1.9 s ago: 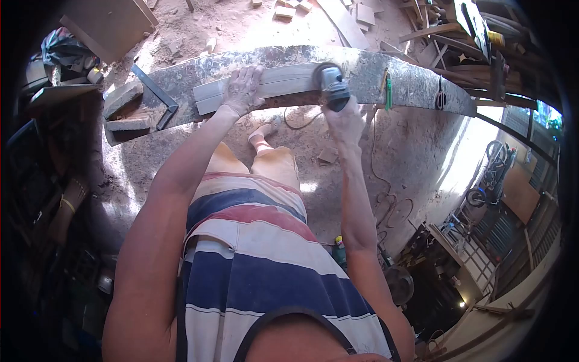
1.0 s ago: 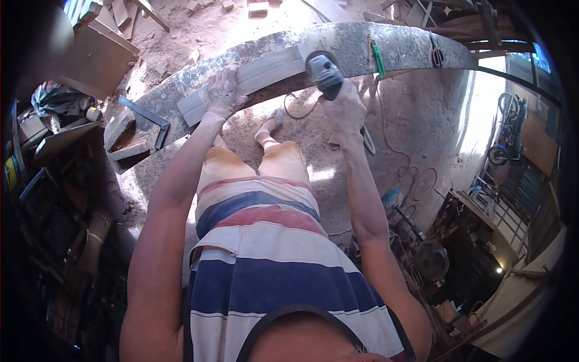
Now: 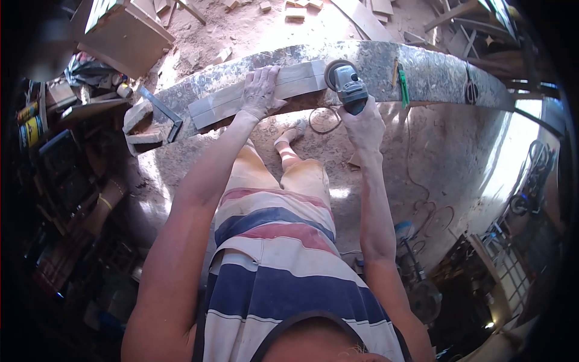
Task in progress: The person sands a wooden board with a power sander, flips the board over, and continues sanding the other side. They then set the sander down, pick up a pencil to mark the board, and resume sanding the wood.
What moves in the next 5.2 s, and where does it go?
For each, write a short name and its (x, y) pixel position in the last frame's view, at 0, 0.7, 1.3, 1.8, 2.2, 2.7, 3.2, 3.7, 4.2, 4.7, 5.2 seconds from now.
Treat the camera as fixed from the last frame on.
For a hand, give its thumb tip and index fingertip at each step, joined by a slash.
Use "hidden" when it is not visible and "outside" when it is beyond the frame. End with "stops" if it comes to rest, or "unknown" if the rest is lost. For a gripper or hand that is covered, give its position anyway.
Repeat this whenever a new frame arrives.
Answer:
angle grinder with sanding disc: (350, 90) (327, 79) (330, 73) (319, 87) (322, 82) (327, 78) (313, 90) (317, 82) (361, 93) (347, 89) (346, 91)
right hand: (340, 109)/(362, 101) (326, 101)/(343, 88) (326, 95)/(346, 85) (314, 106)/(333, 96) (318, 102)/(337, 92) (321, 99)/(343, 91) (306, 110)/(327, 99) (311, 102)/(332, 92) (345, 105)/(359, 102) (336, 106)/(353, 102) (338, 107)/(356, 101)

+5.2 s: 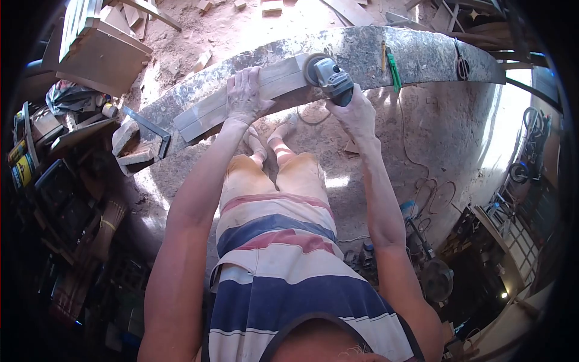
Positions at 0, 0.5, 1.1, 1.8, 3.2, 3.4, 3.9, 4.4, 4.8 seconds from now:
angle grinder with sanding disc: (335, 83) (334, 81) (341, 76) (332, 66) (341, 88) (339, 88) (346, 82) (338, 77) (360, 84)
right hand: (329, 101)/(347, 92) (328, 100)/(346, 90) (333, 95)/(351, 85) (325, 86)/(344, 77) (333, 107)/(349, 96) (332, 107)/(348, 94) (342, 101)/(358, 88) (332, 98)/(352, 85) (352, 102)/(371, 94)

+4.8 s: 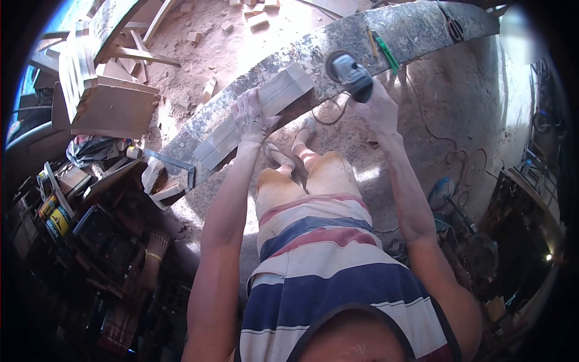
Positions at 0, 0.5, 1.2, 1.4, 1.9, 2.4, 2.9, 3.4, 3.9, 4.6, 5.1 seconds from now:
angle grinder with sanding disc: (354, 78) (368, 135) (358, 181) (321, 182) (276, 170) (227, 142) (228, 136) (225, 140) (227, 137) (248, 132) (307, 138)
long wooden board: (255, 111) (247, 119) (239, 131) (239, 131) (242, 129) (238, 129) (241, 126) (241, 124) (241, 122) (248, 121) (248, 118)
left hand: (280, 115)/(257, 88) (282, 116)/(244, 89) (210, 159)/(201, 151) (222, 169)/(186, 152) (220, 162)/(197, 140) (219, 164)/(200, 142) (219, 165)/(200, 143) (219, 166)/(200, 143) (218, 166)/(200, 142) (219, 163)/(200, 140) (238, 153)/(209, 125)
right hand: (351, 98)/(368, 85) (360, 155)/(373, 140) (342, 197)/(362, 184) (311, 199)/(331, 186) (272, 191)/(293, 175) (234, 161)/(243, 142) (238, 153)/(242, 133) (236, 158)/(240, 137) (241, 153)/(245, 135) (257, 150)/(269, 134) (297, 158)/(321, 147)

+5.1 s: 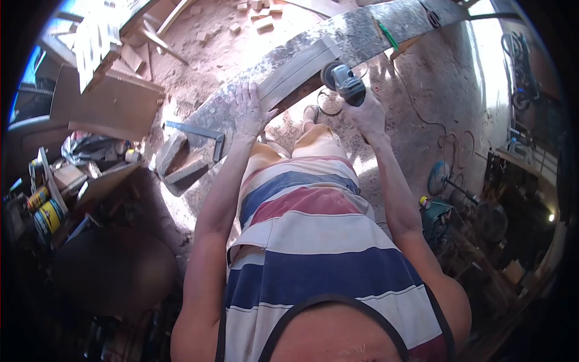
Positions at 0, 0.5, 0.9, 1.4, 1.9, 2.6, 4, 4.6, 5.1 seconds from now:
angle grinder with sanding disc: (348, 85) (401, 77) (402, 43) (386, 26) (399, 26) (405, 18) stops
long wooden board: (289, 78) (286, 81) (286, 81) (286, 81) (286, 81) (286, 81) (245, 28) (282, 83) (286, 84)
left hand: (277, 112)/(253, 81) (297, 97)/(277, 70) (398, 87)/(400, 53) (403, 56)/(387, 57) (335, 90)/(319, 74) (299, 206)/(294, 211) (266, 39)/(232, 25) (291, 93)/(282, 65) (237, 118)/(228, 119)
right hand: (343, 101)/(359, 94) (388, 88)/(396, 86) (394, 34)/(388, 39) (383, 21)/(368, 25) (389, 35)/(391, 33) (395, 19)/(401, 24) (393, 120)/(395, 127) (373, 83)/(373, 81) (334, 54)/(324, 47)

